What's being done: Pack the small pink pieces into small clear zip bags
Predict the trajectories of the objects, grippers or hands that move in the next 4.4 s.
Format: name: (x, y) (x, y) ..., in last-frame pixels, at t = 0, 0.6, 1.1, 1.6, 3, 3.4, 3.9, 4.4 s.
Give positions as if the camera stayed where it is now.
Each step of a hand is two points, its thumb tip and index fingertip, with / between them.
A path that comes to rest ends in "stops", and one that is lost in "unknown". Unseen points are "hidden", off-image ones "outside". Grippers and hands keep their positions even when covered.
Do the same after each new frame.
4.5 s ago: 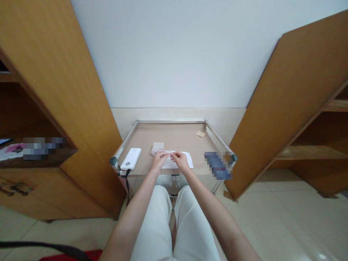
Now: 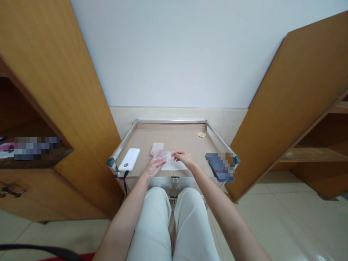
right hand: (175, 156)/(172, 156) (174, 148)/(171, 148) (173, 147)/(168, 148) stops

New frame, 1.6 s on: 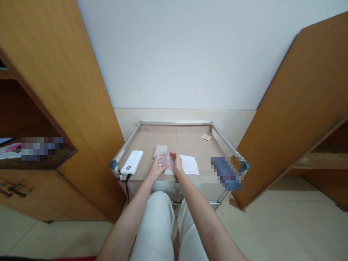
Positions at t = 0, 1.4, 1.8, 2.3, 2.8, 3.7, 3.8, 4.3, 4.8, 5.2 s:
small clear zip bag: (166, 161) (168, 160) (168, 159) (168, 159) (167, 159) (170, 156) (170, 156) (171, 157) (171, 160) (172, 167)
left hand: (169, 165)/(164, 158) (171, 162)/(168, 157) (171, 161)/(168, 156) (170, 161)/(168, 156) (169, 159)/(168, 154) (167, 157)/(166, 150) (167, 158)/(166, 150) (167, 161)/(166, 155) (165, 160)/(167, 159) (169, 159)/(171, 159)
right hand: (176, 151)/(171, 154) (177, 152)/(172, 153) (177, 152)/(172, 153) (176, 152)/(171, 153) (175, 152)/(171, 153) (176, 155)/(175, 158) (177, 155)/(176, 158) (178, 157)/(178, 158) (179, 156)/(179, 157) (177, 158)/(175, 157)

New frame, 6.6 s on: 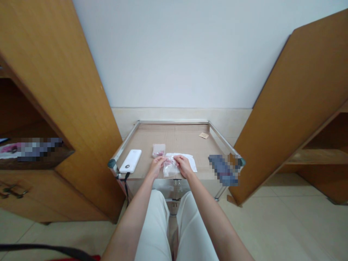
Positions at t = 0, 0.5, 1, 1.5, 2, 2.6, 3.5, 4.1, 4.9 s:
small clear zip bag: (170, 166) (170, 168) (170, 168) (169, 169) (170, 168) (171, 167) (170, 161) (173, 157) (191, 149)
right hand: (175, 157)/(175, 160) (172, 160)/(172, 162) (172, 161)/(171, 163) (172, 161)/(171, 163) (172, 159)/(170, 160) (174, 157)/(172, 161) (176, 156)/(175, 157) (178, 154)/(178, 154) (195, 149)/(193, 145)

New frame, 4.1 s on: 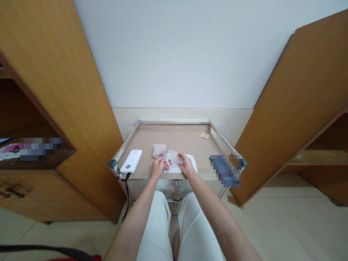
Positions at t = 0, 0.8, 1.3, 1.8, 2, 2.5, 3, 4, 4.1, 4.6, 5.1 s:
small clear zip bag: (175, 157) (192, 150) (194, 152) stops
small clear zip bag: hidden hidden hidden hidden hidden (160, 150) (160, 150) (160, 150) (160, 150) (157, 140) (159, 159)
left hand: (165, 157)/(166, 162) (166, 158)/(167, 162) (166, 158)/(167, 162) (166, 158)/(167, 162) (166, 158)/(167, 162) (167, 158)/(167, 162) (166, 158)/(167, 162) (163, 153)/(165, 154) (162, 152)/(164, 152) (151, 140)/(150, 139) (156, 154)/(157, 153)
right hand: (179, 154)/(179, 154) (196, 149)/(194, 146) (196, 154)/(194, 152) (196, 153)/(196, 153) (197, 151)/(196, 149) (185, 155)/(183, 153) (185, 158)/(183, 155) stops

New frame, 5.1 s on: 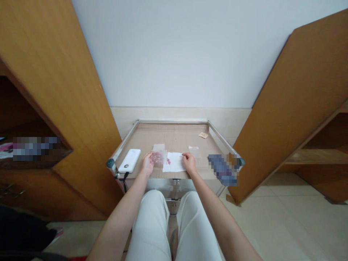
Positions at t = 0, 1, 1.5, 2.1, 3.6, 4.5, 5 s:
small clear zip bag: (157, 158) (157, 160) (157, 161) (159, 160) (163, 165) stops
left hand: (153, 153)/(154, 152) (154, 155)/(155, 155) (156, 156)/(154, 155) (161, 162)/(160, 160) (164, 164)/(164, 165) stops
right hand: (185, 157)/(181, 156) (172, 158)/(169, 159) (170, 160)/(169, 162) stops

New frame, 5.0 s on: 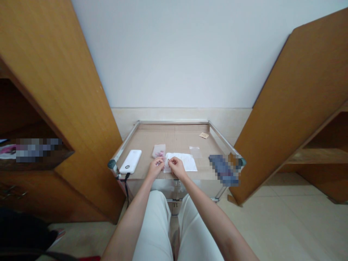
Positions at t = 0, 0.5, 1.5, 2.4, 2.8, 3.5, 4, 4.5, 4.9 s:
small clear zip bag: (165, 165) (161, 163) (162, 160) stops
left hand: (163, 163)/(163, 165) (163, 162)/(163, 165) (161, 158)/(159, 158) (158, 155)/(159, 155) (166, 164)/(168, 158) (162, 162)/(164, 156) stops
right hand: (170, 162)/(169, 164) (170, 160)/(170, 160) (167, 158)/(167, 157) (165, 157)/(165, 159) (166, 159)/(166, 161) (165, 161)/(165, 162) (173, 149)/(171, 151) (175, 150)/(172, 148) (174, 150)/(170, 147)

